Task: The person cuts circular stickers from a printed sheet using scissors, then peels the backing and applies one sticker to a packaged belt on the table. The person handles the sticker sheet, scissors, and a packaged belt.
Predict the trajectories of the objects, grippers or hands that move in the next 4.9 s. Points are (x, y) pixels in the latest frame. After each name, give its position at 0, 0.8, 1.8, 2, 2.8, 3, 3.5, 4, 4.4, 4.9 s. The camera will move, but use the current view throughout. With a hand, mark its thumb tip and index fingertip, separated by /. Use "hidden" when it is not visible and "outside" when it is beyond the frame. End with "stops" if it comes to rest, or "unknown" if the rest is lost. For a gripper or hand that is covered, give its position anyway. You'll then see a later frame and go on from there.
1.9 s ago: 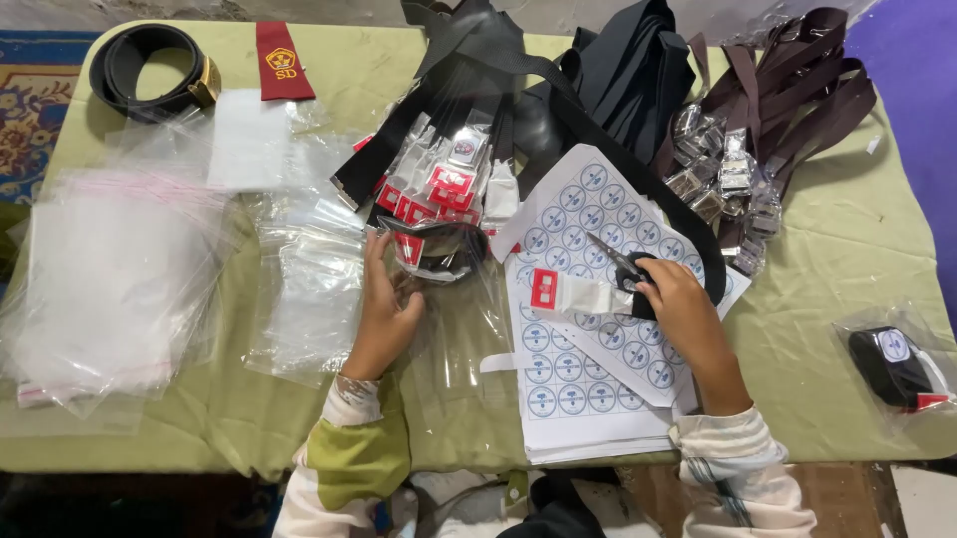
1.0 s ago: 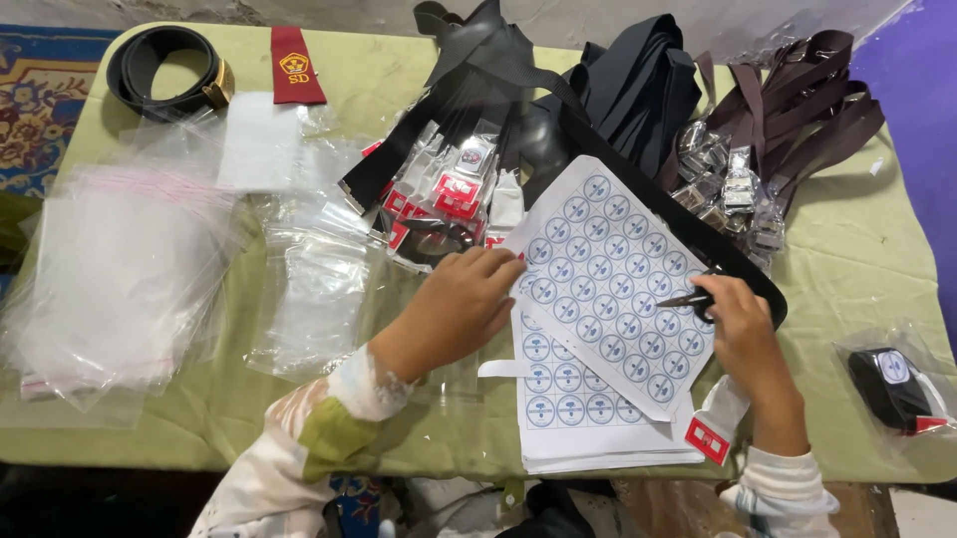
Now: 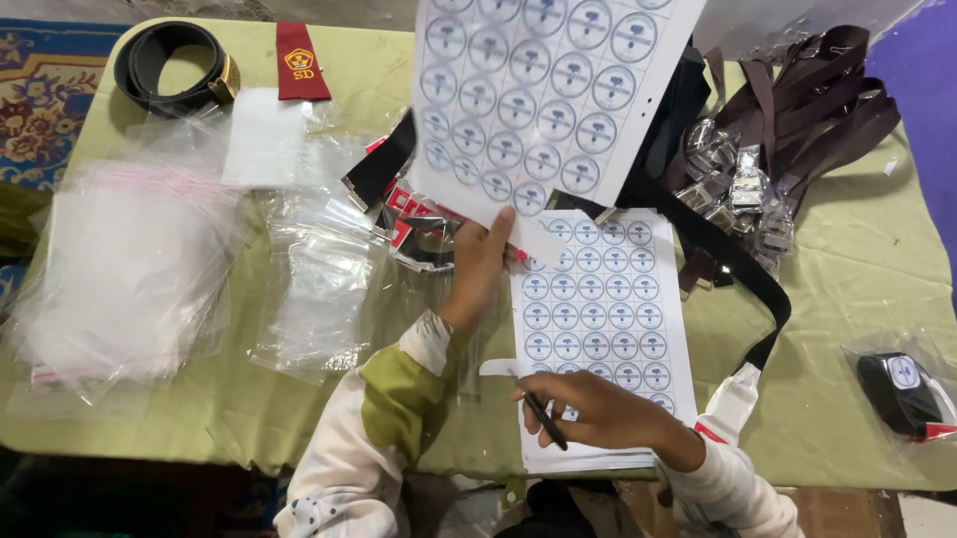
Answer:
black-handled scissors: (541, 414) (585, 337) (564, 340) stops
sheet of round blue stickers: (541, 82) (617, 211) (626, 246) (620, 239) (624, 239) (624, 239) (610, 213) stops
left hand: (508, 209)/(513, 234) (523, 260)/(522, 281) (536, 271)/(523, 304) (533, 270)/(520, 306) (537, 274)/(528, 308) (536, 274)/(527, 307) (521, 268)/(519, 300) stops
right hand: (535, 423)/(514, 402) (580, 345)/(558, 350) (554, 343)/(543, 349) (554, 340)/(546, 350) (559, 334)/(542, 337) (559, 334)/(542, 337) (555, 342)/(536, 337) (553, 345)/(536, 337) (552, 343)/(537, 327) (553, 344)/(538, 325)

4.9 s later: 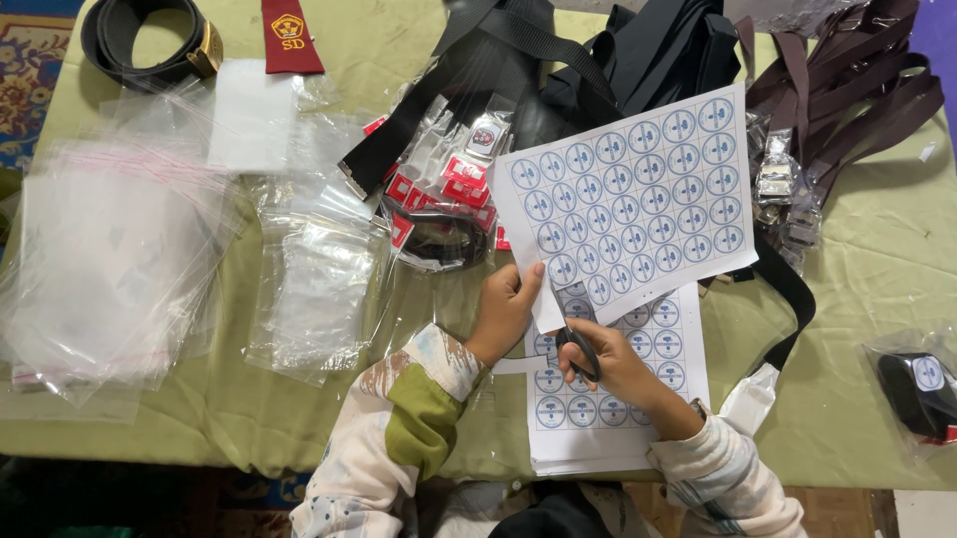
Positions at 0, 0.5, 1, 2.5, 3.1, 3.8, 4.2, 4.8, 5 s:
sheet of round blue stickers: (628, 202) (629, 198) (628, 196) (627, 192) (636, 203) (636, 201) (635, 205) (640, 216) (640, 217)
left hand: (535, 265)/(528, 296) (534, 264)/(528, 297) (535, 265)/(527, 298) (536, 265)/(530, 299) (539, 267)/(530, 305) (538, 267)/(532, 303) (534, 265)/(529, 306) (543, 273)/(532, 315) (546, 277)/(532, 317)

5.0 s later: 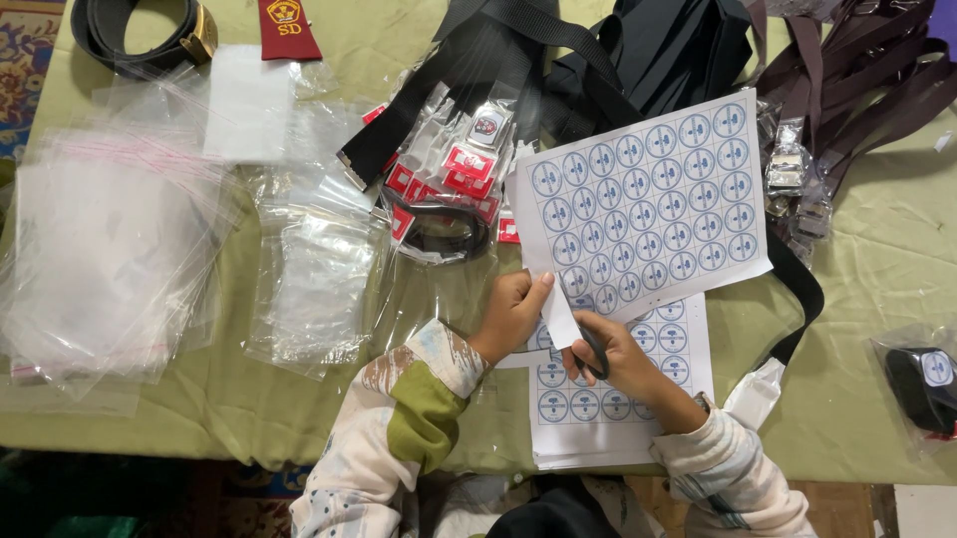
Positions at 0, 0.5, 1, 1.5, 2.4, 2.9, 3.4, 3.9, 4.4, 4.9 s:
black-handled scissors: (588, 341) (587, 340) (586, 339) (586, 338) (584, 337) (580, 355) (596, 354) (588, 328) (588, 319) (591, 315)
sheet of round blue stickers: (646, 209) (646, 210) (646, 210) (646, 207) (647, 205) (641, 216) (632, 239) (618, 208) (620, 205) (621, 200)
left hand: (548, 270)/(534, 310) (548, 270)/(534, 309) (546, 271)/(534, 308) (544, 269)/(535, 307) (544, 268)/(535, 307) (536, 258)/(535, 289) (558, 282)/(524, 222) (551, 263)/(538, 243) (551, 267)/(534, 256) (559, 273)/(549, 268)
right hand: (568, 340)/(552, 328) (569, 339)/(554, 329) (567, 338)/(552, 328) (566, 339)/(551, 327) (565, 339)/(551, 322) (571, 369)/(555, 359) (637, 363)/(568, 372) (612, 329)/(553, 328) (600, 318)/(559, 320) (595, 320)/(570, 317)

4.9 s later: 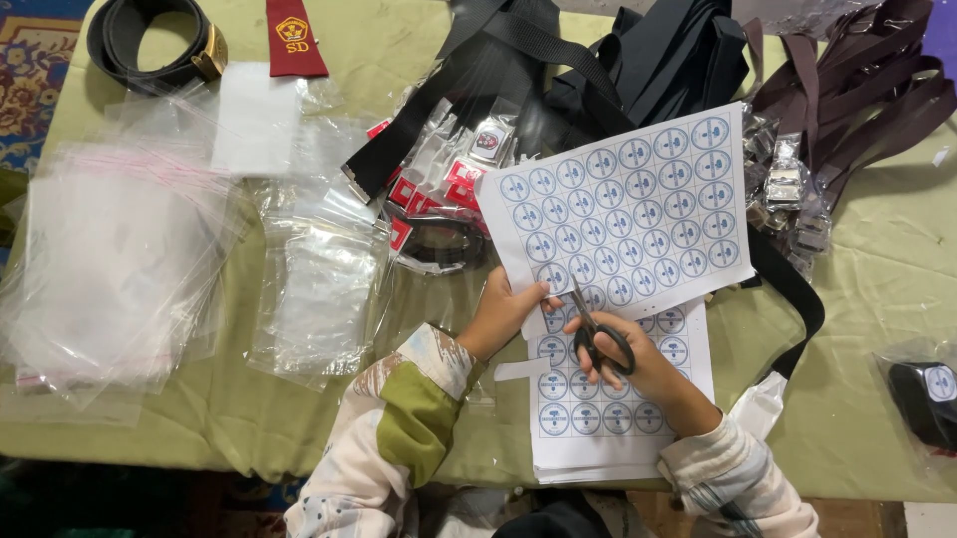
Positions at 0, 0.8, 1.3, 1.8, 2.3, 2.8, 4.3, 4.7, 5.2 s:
left hand: (560, 285)/(550, 280) (559, 288)/(557, 292) (555, 287)/(554, 291) (555, 287)/(552, 288) (564, 279)/(555, 279) (563, 275)/(550, 274) (557, 272)/(547, 261) stops
right hand: (596, 332)/(571, 329) (591, 332)/(570, 330) (589, 334)/(570, 331) (588, 333)/(570, 329) (587, 336)/(571, 333) (583, 343)/(566, 336) stops

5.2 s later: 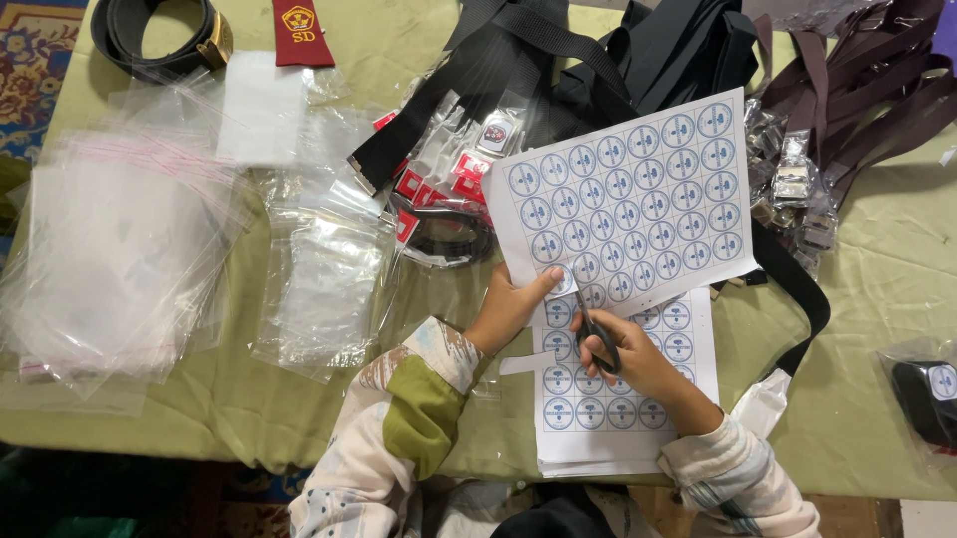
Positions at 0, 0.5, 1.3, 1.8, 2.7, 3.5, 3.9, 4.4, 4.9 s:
black-handled scissors: (591, 329) (591, 328) (590, 332) (590, 330) (591, 330) (616, 341) (638, 380) (658, 352) (662, 342)
sheet of round blue stickers: (624, 208) (625, 209) (630, 228) (634, 235) (634, 234) (621, 221) (580, 273) (585, 250) (588, 219)
left hand: (565, 263)/(551, 258) (570, 259)/(551, 257) (570, 268)/(555, 269) (574, 275)/(561, 281) (577, 275)/(560, 283) (476, 233)/(564, 238) (526, 261)/(577, 272) (567, 328)/(577, 317) (540, 286)/(566, 271)
right hand: (585, 340)/(570, 329) (584, 341)/(570, 328) (588, 343)/(568, 331) (588, 342)/(569, 331) (586, 340)/(568, 328) (609, 358)/(592, 342) (638, 404)/(611, 383) (643, 369)/(629, 346) (660, 357)/(632, 310)

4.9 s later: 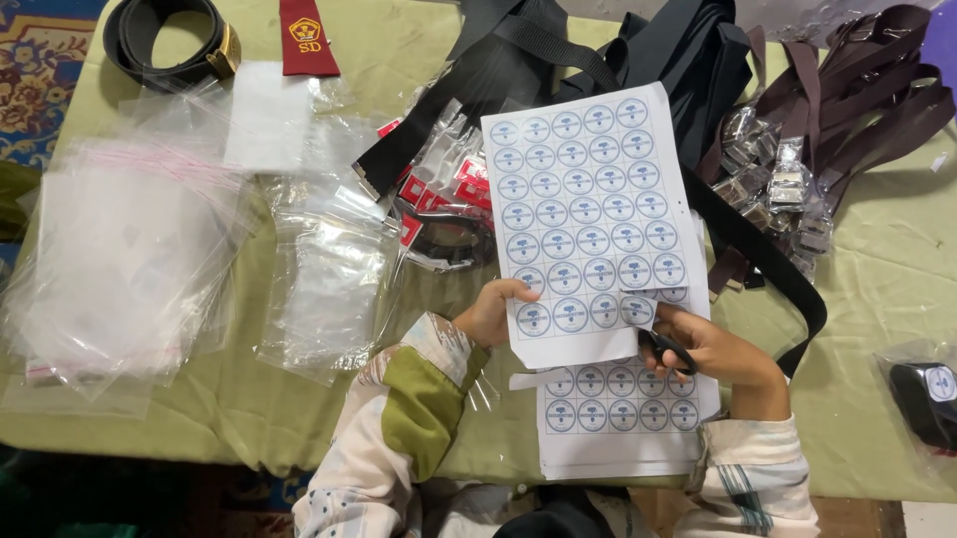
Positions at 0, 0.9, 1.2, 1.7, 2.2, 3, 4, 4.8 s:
black-handled scissors: (662, 345) (718, 329) (654, 338) (619, 330) (620, 332) (622, 337) (611, 333) (607, 334)
sheet of round blue stickers: (589, 224) (579, 216) (501, 185) (512, 189) (528, 198) (527, 193) (522, 187) (530, 192)
left hand: (542, 290)/(567, 275) (554, 282)/(555, 248) (515, 246)/(512, 217) (513, 243)/(526, 233) (521, 250)/(534, 239) (525, 254)/(523, 226) (566, 293)/(560, 321) (577, 295)/(562, 330)
right hand: (662, 360)/(633, 314) (670, 339)/(734, 287) (623, 361)/(639, 302) (619, 340)/(586, 321) (608, 338)/(593, 345) (604, 346)/(599, 321) (590, 340)/(594, 310) (591, 346)/(587, 325)

